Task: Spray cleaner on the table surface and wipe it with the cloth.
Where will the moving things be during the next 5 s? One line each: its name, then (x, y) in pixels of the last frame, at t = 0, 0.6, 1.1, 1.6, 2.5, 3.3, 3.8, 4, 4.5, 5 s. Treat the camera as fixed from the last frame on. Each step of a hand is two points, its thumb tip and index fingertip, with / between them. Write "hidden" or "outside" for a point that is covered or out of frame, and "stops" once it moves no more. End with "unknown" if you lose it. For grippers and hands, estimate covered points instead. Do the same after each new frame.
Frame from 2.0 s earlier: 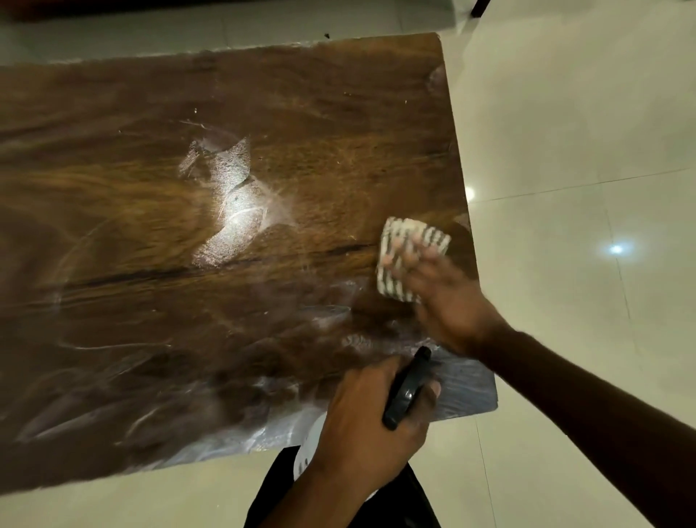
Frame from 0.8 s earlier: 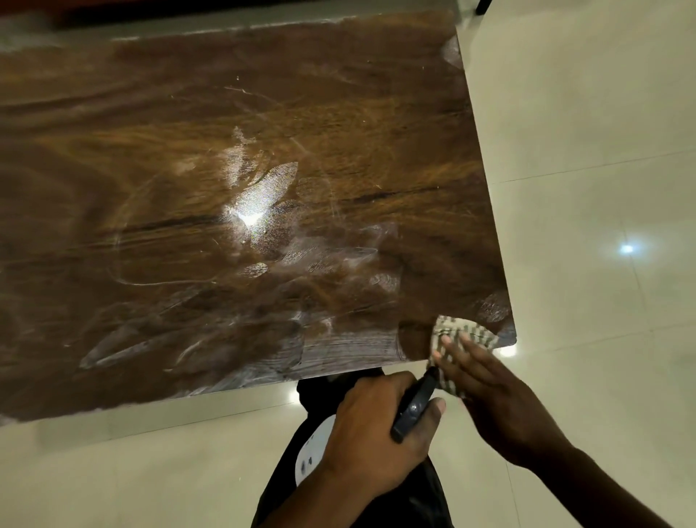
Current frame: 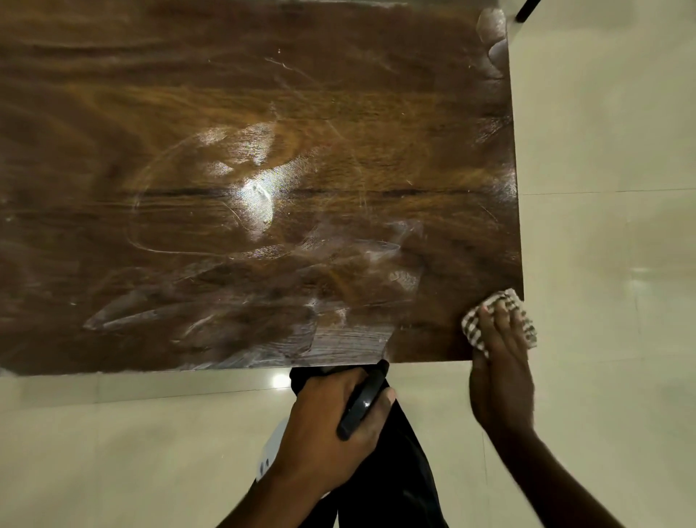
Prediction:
checkered cloth: (498, 319) (462, 248) (458, 240) (364, 267) (443, 108) (363, 59) outside (290, 68) (265, 87) (273, 90)
white spray bottle with black nozzle: (353, 417) (330, 412) (325, 382) (318, 319) (294, 209) (289, 116) (273, 79) (261, 77) (229, 108) (220, 161)
left hand: (393, 385)/(382, 405) (371, 376)/(362, 388) (364, 341)/(356, 362) (361, 280)/(345, 311) (338, 181)/(320, 207) (330, 85)/(303, 122) (314, 50)/(299, 79) (303, 50)/(277, 82) (265, 70)/(257, 102) (256, 126)/(249, 152)
right hand: (471, 350)/(472, 309) (428, 280)/(432, 244) (460, 275)/(445, 239) (394, 292)/(360, 263) (422, 137)/(429, 96) (356, 100)/(344, 66) (377, 37)/outside (321, 89)/(283, 68) (285, 119)/(246, 96) (273, 154)/(256, 124)

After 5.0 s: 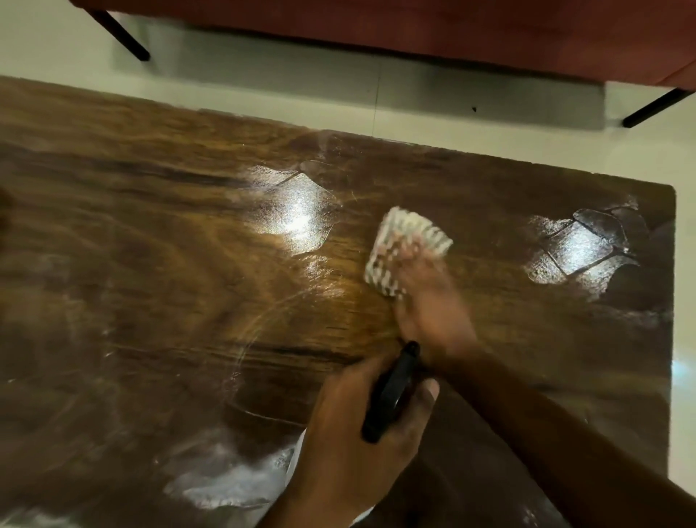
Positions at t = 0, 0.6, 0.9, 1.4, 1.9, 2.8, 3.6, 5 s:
checkered cloth: (405, 246) (412, 329) (489, 416) outside outside (389, 439) (358, 394) (310, 242)
white spray bottle with black nozzle: (382, 413) (369, 502) outside outside outside outside outside (124, 459)
left hand: (435, 387)/(410, 395) (418, 478)/(396, 476) outside outside outside outside outside (191, 412)/(147, 459)
right hand: (394, 317)/(377, 276) (393, 390)/(380, 344) (491, 462)/(469, 410) outside outside (382, 489)/(379, 433) (315, 423)/(330, 372) (276, 294)/(275, 250)

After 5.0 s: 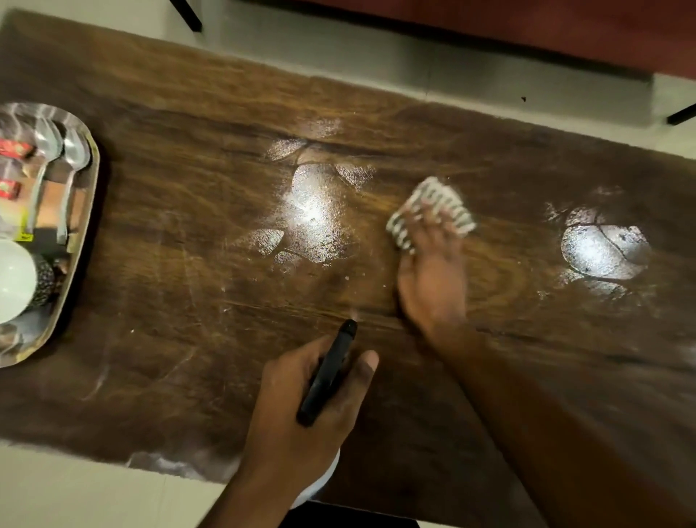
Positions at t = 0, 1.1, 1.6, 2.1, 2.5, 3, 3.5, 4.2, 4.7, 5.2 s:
checkered cloth: (431, 211) (476, 108) (325, 185) (267, 272) (351, 212) (362, 284) (322, 427) (305, 475) (149, 464) (154, 447)
white spray bottle with black nozzle: (319, 394) (313, 286) (246, 289) (182, 335) (165, 383) (126, 466) outside outside outside outside
left hand: (375, 355)/(337, 396) (364, 249)/(347, 274) (300, 255)/(283, 280) (240, 297)/(230, 313) (215, 344)/(211, 357) (170, 446)/(180, 435) outside outside outside outside
right hand: (395, 260)/(390, 218) (463, 142)/(459, 102) (363, 203)/(327, 180) (300, 323)/(262, 300) (329, 249)/(337, 205) (344, 325)/(346, 279) (327, 479)/(312, 429) (312, 522)/(300, 469) (121, 522)/(124, 465) (116, 488)/(126, 436)

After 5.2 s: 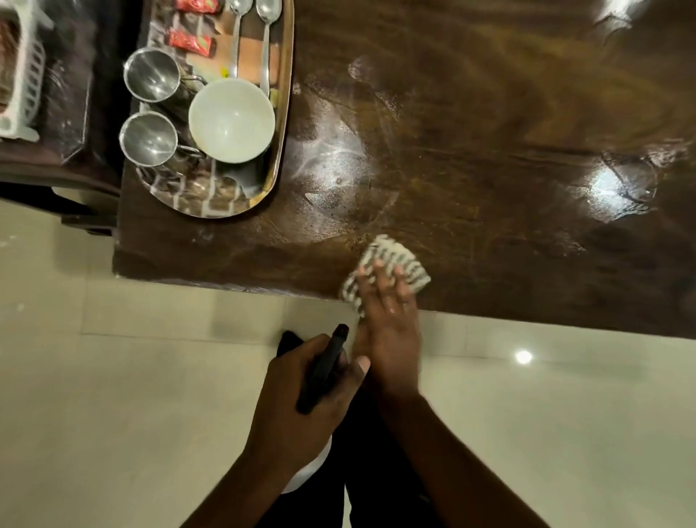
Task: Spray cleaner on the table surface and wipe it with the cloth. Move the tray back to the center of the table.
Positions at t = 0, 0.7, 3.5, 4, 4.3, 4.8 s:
checkered cloth: (385, 274) (334, 224) hidden (392, 213) (399, 208) (399, 208)
white spray bottle with black nozzle: (315, 386) (298, 309) hidden hidden (331, 198) (331, 198)
left hand: (363, 355)/(345, 372) (346, 266)/(328, 297) unknown
right hand: (358, 311)/(353, 270) (331, 262)/(311, 229) unknown

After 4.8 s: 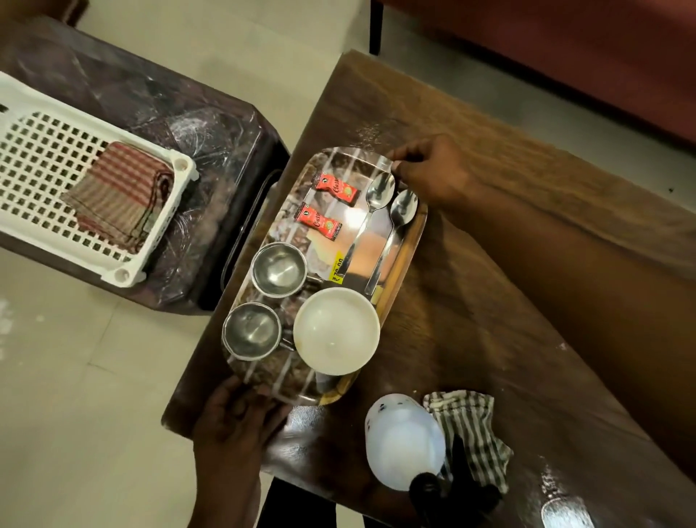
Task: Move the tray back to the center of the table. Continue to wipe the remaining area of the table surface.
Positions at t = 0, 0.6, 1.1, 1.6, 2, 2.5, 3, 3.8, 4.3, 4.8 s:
checkered cloth: (470, 435) (470, 435) (470, 435) (470, 435) (470, 435) (470, 435) (470, 435) (470, 435) (470, 435) (466, 418)
white spray bottle with black nozzle: (411, 454) (411, 454) (411, 454) (411, 454) (411, 454) (411, 454) (411, 454) (411, 454) (411, 454) (417, 482)
patterned tray with cups, bowl, spoons and sachets: (324, 274) (429, 237) hidden outside outside (652, 398) (627, 397) (642, 387) stops
left hand: (262, 399)/(254, 376) (183, 315)/(193, 265) unknown
right hand: (401, 168)/(388, 163) outside unknown

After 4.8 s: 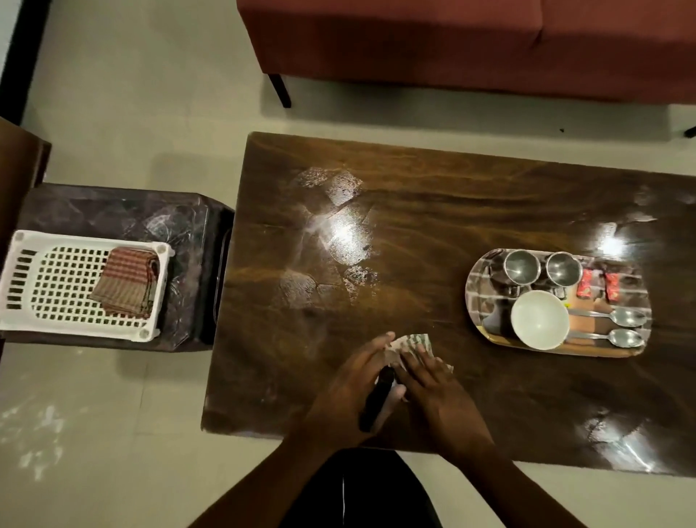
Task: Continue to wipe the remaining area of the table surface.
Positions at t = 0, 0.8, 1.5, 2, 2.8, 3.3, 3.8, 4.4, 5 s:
checkered cloth: (413, 355) (423, 188) (332, 169) (310, 141) (287, 313) (319, 330) (349, 347) (347, 403) (292, 397)
white spray bottle with black nozzle: (376, 401) (309, 309) (282, 294) (258, 304) (250, 370) (266, 420) (283, 479) (262, 514) (218, 515)
left hand: (403, 381)/(403, 344) (325, 282)/(326, 288) (293, 261)/(291, 256) (267, 268)/(262, 275) (249, 342)/(260, 336) (274, 404)/(268, 384) (301, 468)/(301, 469) (273, 505)/(270, 514) (229, 491)/(223, 503)
right hand: (410, 401)/(396, 358) (396, 198)/(407, 180) (314, 195)/(318, 173) (283, 170)/(284, 146) (307, 314)/(284, 307) unknown

